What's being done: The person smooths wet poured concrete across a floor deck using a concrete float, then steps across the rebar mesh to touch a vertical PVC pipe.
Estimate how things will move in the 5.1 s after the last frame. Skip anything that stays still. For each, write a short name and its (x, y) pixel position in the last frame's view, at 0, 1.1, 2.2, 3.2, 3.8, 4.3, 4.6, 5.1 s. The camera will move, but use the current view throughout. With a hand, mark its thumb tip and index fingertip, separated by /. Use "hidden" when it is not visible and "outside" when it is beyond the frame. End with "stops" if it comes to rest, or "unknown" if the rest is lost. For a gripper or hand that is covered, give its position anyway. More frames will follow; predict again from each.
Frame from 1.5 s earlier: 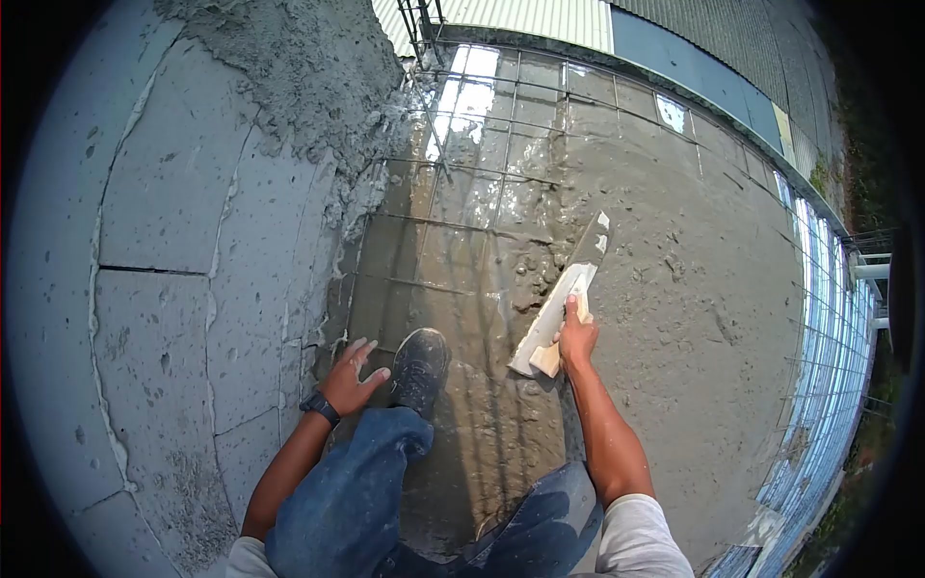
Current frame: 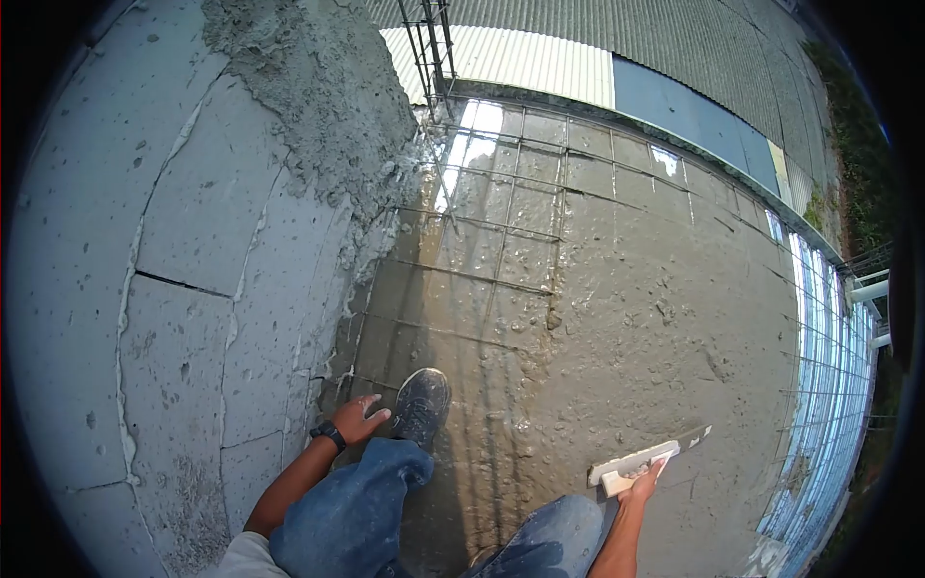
concrete float with pale handle: (650, 458) (685, 501) (678, 299) (559, 426) (677, 481) (633, 566) (650, 489) (570, 375)
left hand: (387, 412)/(375, 395) (369, 416)/(358, 402) (311, 432)/(308, 417) (314, 430)/(304, 411) (375, 427)/(368, 413) (328, 422)/(320, 404) (314, 414)/(308, 402) (324, 421)/(307, 408)
right hand: (664, 459)/(648, 459) (702, 501)/(690, 505) (689, 286)/(680, 308) (570, 453)/(584, 448) (661, 507)/(674, 502) (643, 569)/(632, 568) (659, 488)/(648, 491) (573, 381)/(573, 392)

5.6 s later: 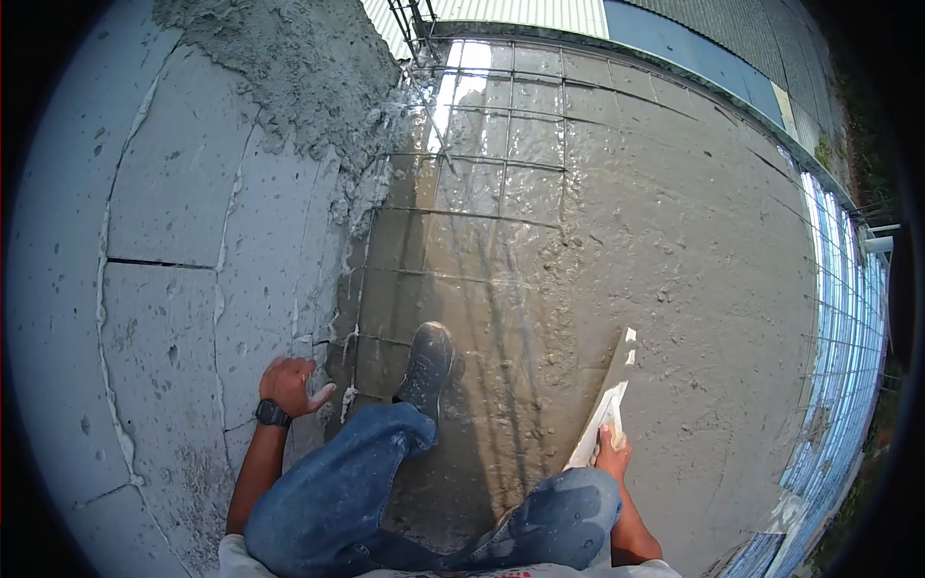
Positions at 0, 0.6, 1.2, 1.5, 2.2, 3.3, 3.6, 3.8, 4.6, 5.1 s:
concrete float with pale handle: (606, 406) (510, 261) (681, 387) (715, 299) (726, 158) (774, 165) (770, 175) (766, 171) (762, 166) (763, 177)
small thin dark stick: (726, 116) (726, 116) (726, 116) (726, 116) (726, 116) (729, 114) (733, 121) (731, 122) (733, 94) (665, 47)
left hand: (329, 387)/(310, 372) (327, 384)/(310, 374) (264, 284)/(259, 272) (247, 8)/outside outside (722, 101)/(720, 99) (722, 103)/(717, 104) (720, 103)/(714, 106) (722, 76)/(718, 77) (657, 36)/(650, 37)
right hand: (601, 427)/(596, 434) (514, 273)/(507, 286) (677, 393)/(686, 414) (717, 310)/(721, 335) (729, 149)/(741, 185) (771, 158)/(777, 169) (768, 167)/(774, 177) (768, 165)/(776, 175) (765, 160)/(773, 171) (766, 172)/(772, 180)

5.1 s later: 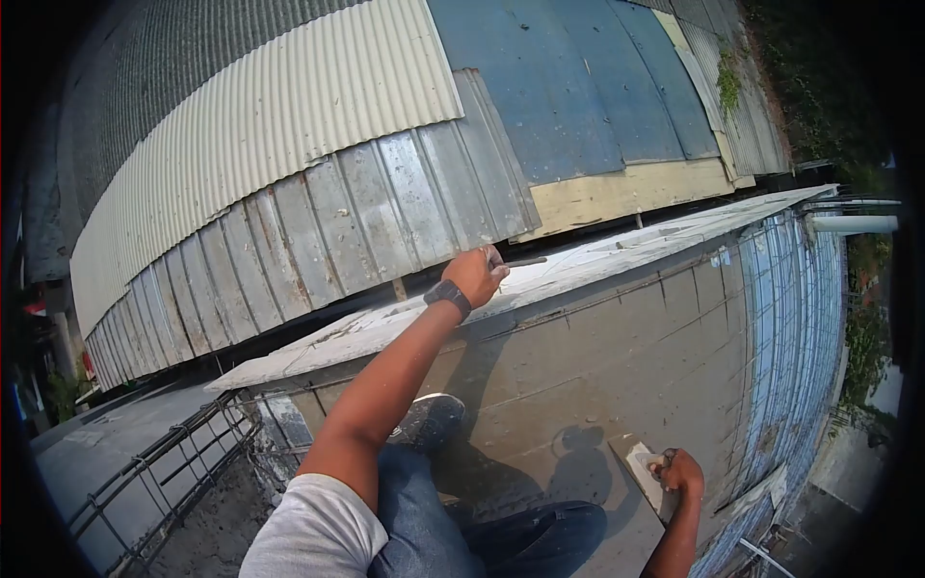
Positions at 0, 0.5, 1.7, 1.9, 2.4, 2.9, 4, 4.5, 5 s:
concrete float with pale handle: (649, 475) (652, 471) (645, 480) (626, 504) (591, 542) (646, 487) (606, 420) (610, 502) (599, 529)
small thin dark stick: (525, 263) (441, 285) hidden hidden hidden hidden hidden hidden hidden
left hand: (506, 271)/(494, 265) (432, 298)/(423, 287) (465, 298)/(450, 286) (486, 304)/(475, 297) (488, 314)/(481, 307) (494, 318)/(489, 305) (497, 319)/(489, 307) (496, 319)/(485, 308) (496, 322)/(483, 314)
right hand: (656, 470)/(665, 465) (657, 464)/(667, 458) (652, 479)/(661, 474) (635, 512)/(640, 511) (604, 550)/(587, 548) (658, 489)/(644, 490) (597, 433)/(602, 437) (608, 508)/(600, 512) (604, 538)/(593, 533)

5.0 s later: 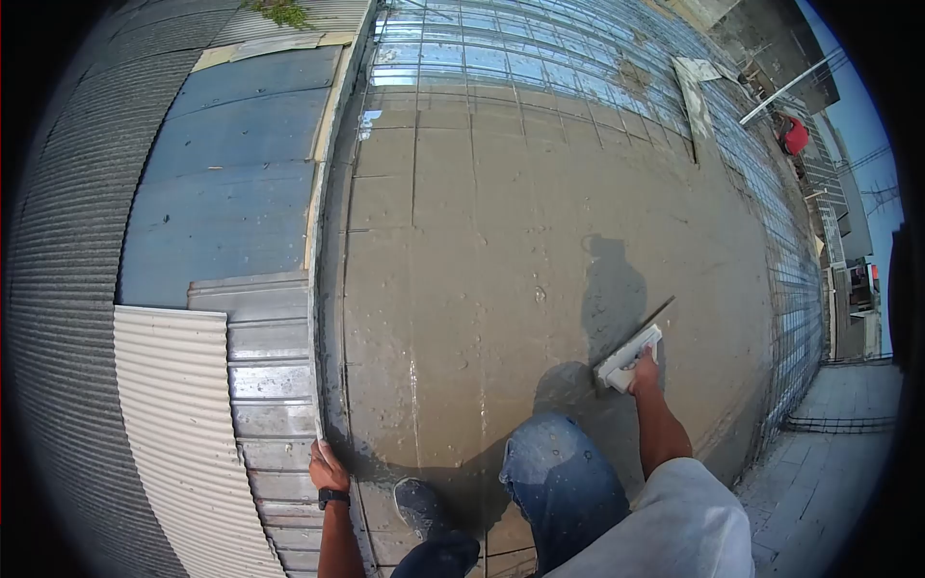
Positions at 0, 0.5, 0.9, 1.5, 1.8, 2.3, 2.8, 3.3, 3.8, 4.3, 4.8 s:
concrete float with pale handle: (634, 345) (600, 259) (549, 280) (443, 312) (455, 362) (648, 376) (742, 451) (721, 322) (681, 333) (680, 317) (671, 187)
left hand: (323, 443)/(324, 441) (319, 444)/(322, 444) (320, 446)/(319, 445) (322, 436)/(318, 433) (317, 403)/(311, 399) (343, 495)/(319, 469) (279, 523)/(245, 486) (618, 100)/(591, 108) (641, 132)/(622, 136) (664, 123)/(654, 127) (668, 107)/(657, 114)
right hand: (649, 344)/(637, 354) (608, 245)/(604, 259) (553, 283)/(560, 288) (444, 318)/(470, 298) (468, 375)/(481, 353) (647, 388)/(656, 389) (749, 454)/(746, 463) (728, 323)/(724, 346) (698, 335)/(674, 353) (691, 310)/(665, 326) (674, 180)/(660, 197)

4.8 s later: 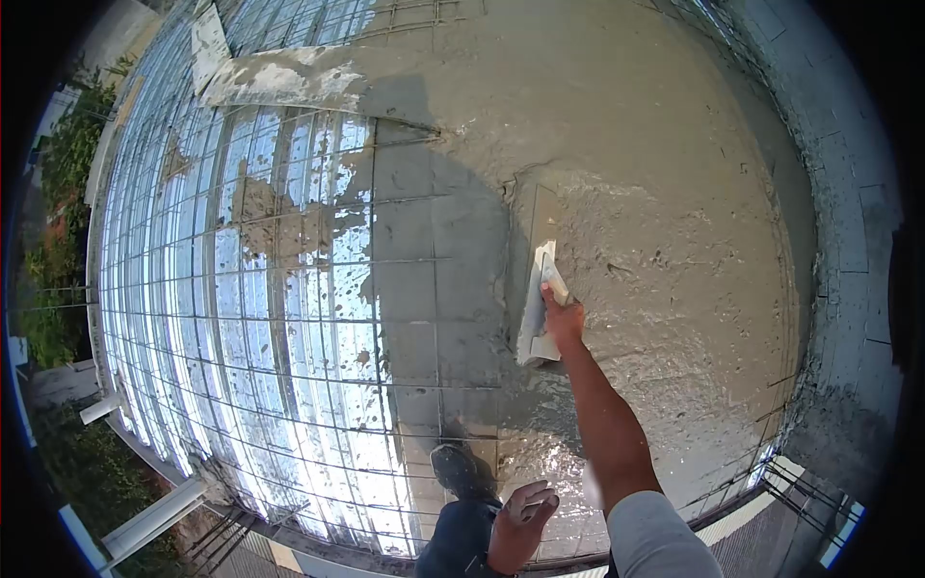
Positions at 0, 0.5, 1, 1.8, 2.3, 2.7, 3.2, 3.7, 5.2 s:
concrete float with pale handle: (541, 277) (543, 291) (433, 252) (501, 340) (473, 359) (538, 270) (433, 116) (376, 58) (435, 67)
left hand: (553, 501)/(546, 488) (477, 491)/(482, 480) (460, 486)/(473, 478) (436, 479)/(455, 471) (336, 523)/(342, 518) (244, 493)/(254, 491) (227, 168)/(246, 182) (295, 83)/(296, 100) (344, 64)/(344, 85)
right hand: (540, 287)/(555, 300) (545, 295)/(565, 301) (423, 249)/(451, 267) (498, 347)/(517, 352) (471, 379)/(500, 373) (548, 271)/(544, 299) (417, 124)/(435, 150) (351, 64)/(379, 72) (411, 75)/(429, 84)

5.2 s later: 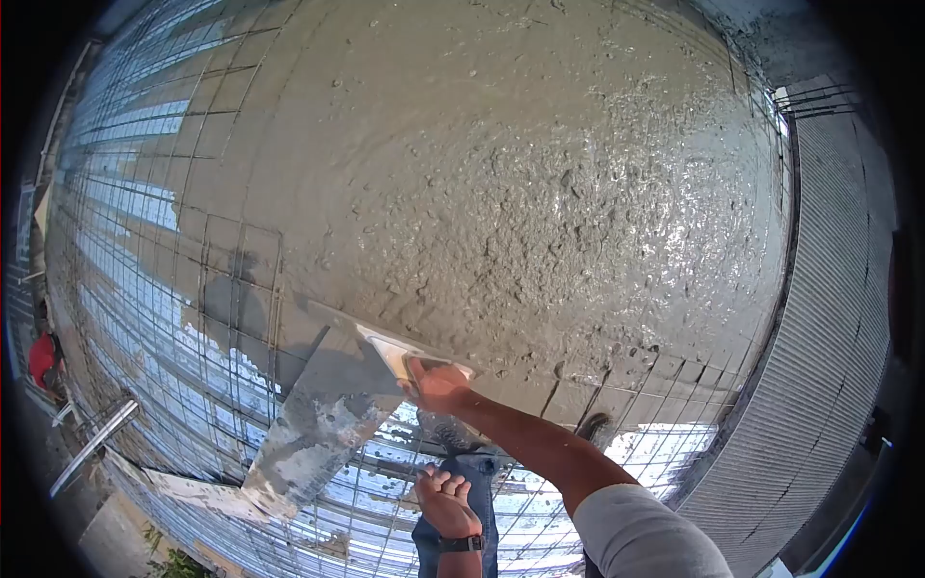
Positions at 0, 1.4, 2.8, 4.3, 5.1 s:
concrete float with pale handle: (390, 350) (666, 279) (720, 309) (715, 262) (456, 267)
left hand: (421, 474)/(432, 467) (484, 475)/(501, 465) (597, 457)/(590, 452) (606, 458)/(604, 451) (587, 471)/(572, 452)
right hand: (405, 384)/(413, 362) (653, 291)/(657, 300) (711, 321)/(708, 328) (709, 269)/(705, 278) (471, 316)/(480, 293)

